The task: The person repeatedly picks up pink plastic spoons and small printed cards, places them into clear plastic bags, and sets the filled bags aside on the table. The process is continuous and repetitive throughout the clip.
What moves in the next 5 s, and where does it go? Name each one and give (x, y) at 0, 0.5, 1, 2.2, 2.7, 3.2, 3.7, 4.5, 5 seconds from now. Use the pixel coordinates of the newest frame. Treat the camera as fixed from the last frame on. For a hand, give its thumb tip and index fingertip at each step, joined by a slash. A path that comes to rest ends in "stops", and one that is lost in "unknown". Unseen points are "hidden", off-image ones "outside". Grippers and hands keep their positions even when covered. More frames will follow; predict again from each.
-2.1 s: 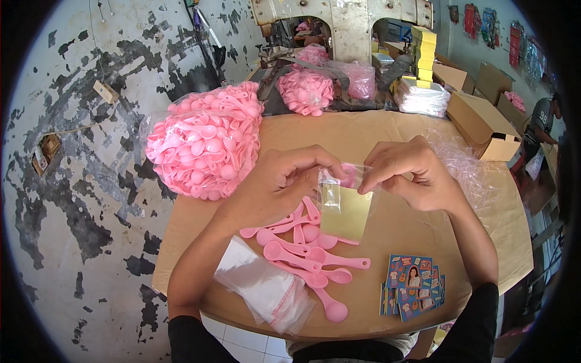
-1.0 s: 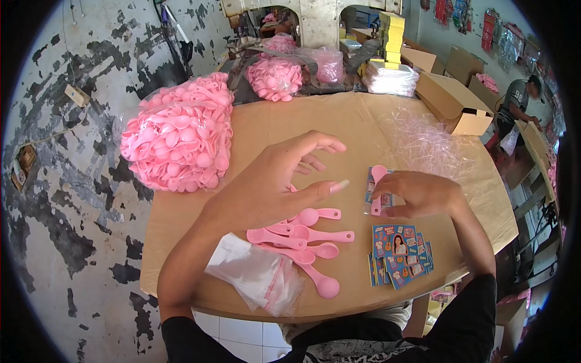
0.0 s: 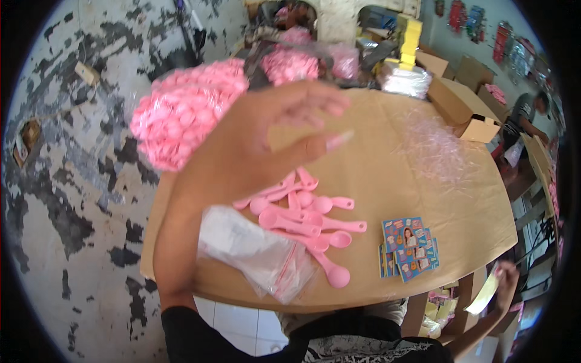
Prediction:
clear plastic bag: hidden hidden (253, 253) (342, 257) (347, 255) (376, 244) (349, 297) (305, 291) (300, 287)
blue printed card: (405, 237) (405, 237) hidden (406, 222) (382, 239) (374, 250) (324, 306) (274, 312) (266, 295)
pink plastic spoon: (305, 176) (305, 176) (305, 176) (305, 176) (305, 176) (305, 176) (305, 176) (301, 194) (393, 238)
left hand: (323, 141)/(339, 110) (273, 251)/(284, 238) (278, 302)/(264, 273) (345, 257)/(353, 243) (343, 254)/(353, 238) (398, 262)/(380, 229) (371, 311)/(354, 273) (333, 316)/(282, 288) (311, 303)/(265, 265)
right hand: (497, 273)/(499, 268) (404, 225)/(398, 215) (279, 243)/(287, 237) (415, 227)/(414, 217) (392, 248)/(388, 244) (387, 259)/(381, 248) (369, 282)/(360, 271) (324, 189)/(321, 175) (413, 230)/(415, 232)

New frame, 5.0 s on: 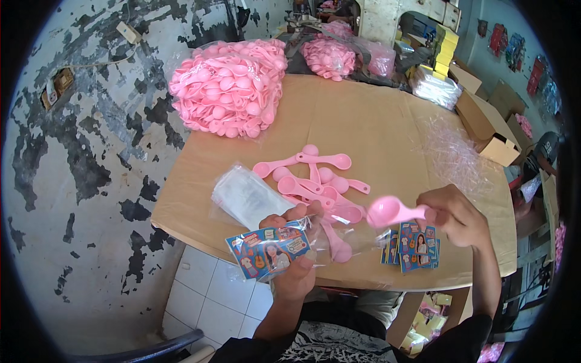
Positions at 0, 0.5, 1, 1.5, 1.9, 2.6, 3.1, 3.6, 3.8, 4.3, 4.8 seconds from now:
clear plastic bag: (304, 245) (359, 240) (399, 235) (380, 256) (380, 252) (389, 269) (386, 243) (390, 234) (389, 235) (394, 246) (394, 247)
blue printed card: (270, 249) (338, 241) (360, 262) (376, 278) (373, 272) (381, 284) (380, 262) (389, 245) (386, 247) (393, 251) (392, 253)
pink plastic spoon: (399, 212) (370, 239) (396, 237) (377, 259) (375, 249) (385, 268) (378, 236) (387, 217) (389, 221) (391, 223) (393, 224)
left hand: (311, 263)/(276, 218) (349, 248)/(339, 209) (407, 253)/(394, 201) (378, 253)/(386, 234) (366, 226)/(372, 217) (379, 254)/(391, 241) (374, 215)/(385, 215) (378, 208)/(387, 199) (380, 210)/(389, 200) (389, 224)/(393, 216) (380, 220)/(379, 231)
right hand: (419, 213)/(421, 219) (405, 257)/(401, 231) (408, 213)/(423, 217) (404, 224)/(395, 220) (405, 221)/(404, 212) (415, 224)/(420, 222) (484, 181)/(484, 171) (401, 224)/(395, 208) (402, 223)/(395, 210) (419, 229)/(412, 224) (418, 240)/(415, 240)

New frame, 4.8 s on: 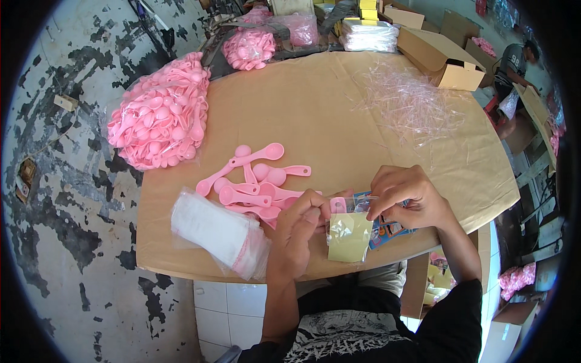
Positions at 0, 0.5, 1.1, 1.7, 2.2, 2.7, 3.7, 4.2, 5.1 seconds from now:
clear plastic bag: (350, 231) (386, 233) hidden hidden hidden hidden hidden hidden hidden
blue printed card: (349, 238) (386, 239) hidden hidden hidden hidden hidden hidden hidden
pink plastic spoon: (339, 207) (376, 213) hidden hidden hidden hidden hidden hidden hidden
clear plastic bag: hidden hidden hidden (220, 223) (299, 247) (311, 235) (335, 228) (324, 235) (260, 260)
blue printed card: (386, 227) (386, 227) (386, 227) (386, 227) (373, 216) (376, 205) (351, 217) (314, 230) (219, 278)
left hand: (322, 206)/(326, 218) (352, 247)/(343, 216) (234, 262)/(227, 253) (243, 258)/(237, 247) (298, 234)/(311, 206) (339, 219)/(330, 200) (338, 216)/(332, 201) (332, 223)/(327, 199) (296, 285)/(245, 247)
right hand: (380, 212)/(372, 216) (402, 238)/(404, 217) (374, 231)/(370, 219) (240, 196)/(240, 193) (371, 212)/(364, 202) (390, 200)/(390, 190) (372, 215)/(367, 203) (344, 229)/(334, 214) (317, 192)/(307, 185)

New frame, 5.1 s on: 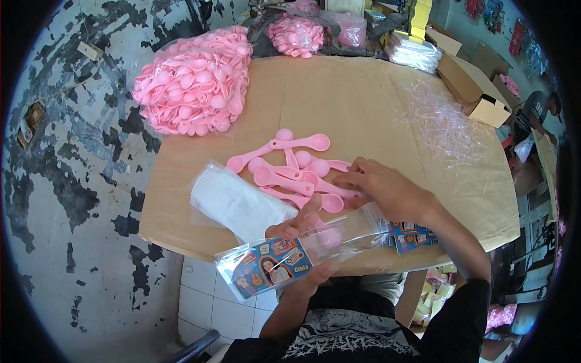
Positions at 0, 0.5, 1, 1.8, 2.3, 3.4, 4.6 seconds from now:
clear plastic bag: (304, 251) (299, 244) (346, 232) (339, 235) (419, 220) (375, 249) (382, 270)
blue printed card: (266, 268) (272, 257) (308, 237) (306, 237) (397, 234) (372, 271) hidden
pink plastic spoon: (331, 188) (395, 206) (383, 227) (354, 237) (410, 216) (386, 250) (393, 283)
left hand: (336, 281)/(291, 236) (344, 259)/(296, 217) (354, 241)/(344, 199) (367, 236)/(368, 211) (392, 299)/(405, 232) (369, 249)/(379, 230) (359, 258)/(375, 237)
right hand: (357, 190)/(348, 182) (418, 204)/(410, 192) (466, 212)/(460, 190) (373, 255)/(373, 226) (459, 199)/(471, 201) (387, 212)/(387, 201) (490, 229)/(495, 227)

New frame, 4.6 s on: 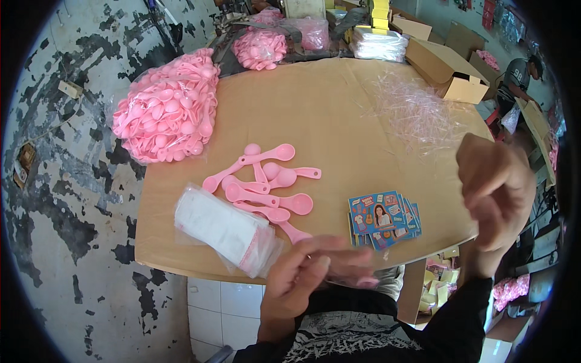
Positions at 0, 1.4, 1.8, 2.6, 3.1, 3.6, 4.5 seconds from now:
clear plastic bag: (350, 270) (327, 216) (341, 216) (346, 232) (431, 254) hidden hidden
blue printed card: hidden (335, 239) (343, 233) (345, 240) (424, 266) hidden hidden
pink plastic spoon: (365, 282) (331, 211) (343, 206) (355, 209) hidden hidden hidden
left hand: (324, 261)/(338, 239) (306, 197)/(317, 181) (326, 205)/(332, 188) (325, 211)/(326, 217) (325, 289)/(319, 282) (230, 257)/(224, 247) (232, 256)/(233, 244)
right hand: (458, 216)/(465, 213) (346, 214)/(336, 203) (358, 202)/(347, 197) (382, 214)/(371, 215) (441, 255)/(439, 234) (355, 213)/(349, 204) (255, 193)/(253, 193)

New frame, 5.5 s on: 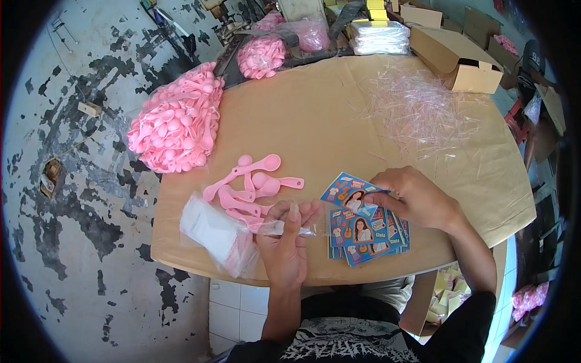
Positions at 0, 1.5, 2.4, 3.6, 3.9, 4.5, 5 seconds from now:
clear plastic bag: (286, 225) (288, 184) (291, 239) (221, 244) (241, 237) (239, 245) (291, 263)
blue printed card: (352, 194) (323, 216) (295, 240) (206, 253) (225, 241) (228, 243) (294, 289)
pink plastic spoon: (258, 165) (258, 165) (258, 165) (265, 216) (240, 243) (207, 262) (285, 269)
left hand: (290, 214)/(289, 204) (338, 222)/(330, 201) (270, 239)/(277, 195) (229, 264)/(192, 228) (242, 247)/(228, 210) (245, 250)/(219, 214) (297, 266)/(312, 238)
right hand: (371, 205)/(373, 198) (344, 231)/(339, 224) (308, 245)/(307, 237) (284, 203)/(276, 205) (255, 253)/(248, 228) (258, 225)/(254, 221) (275, 226)/(268, 205)

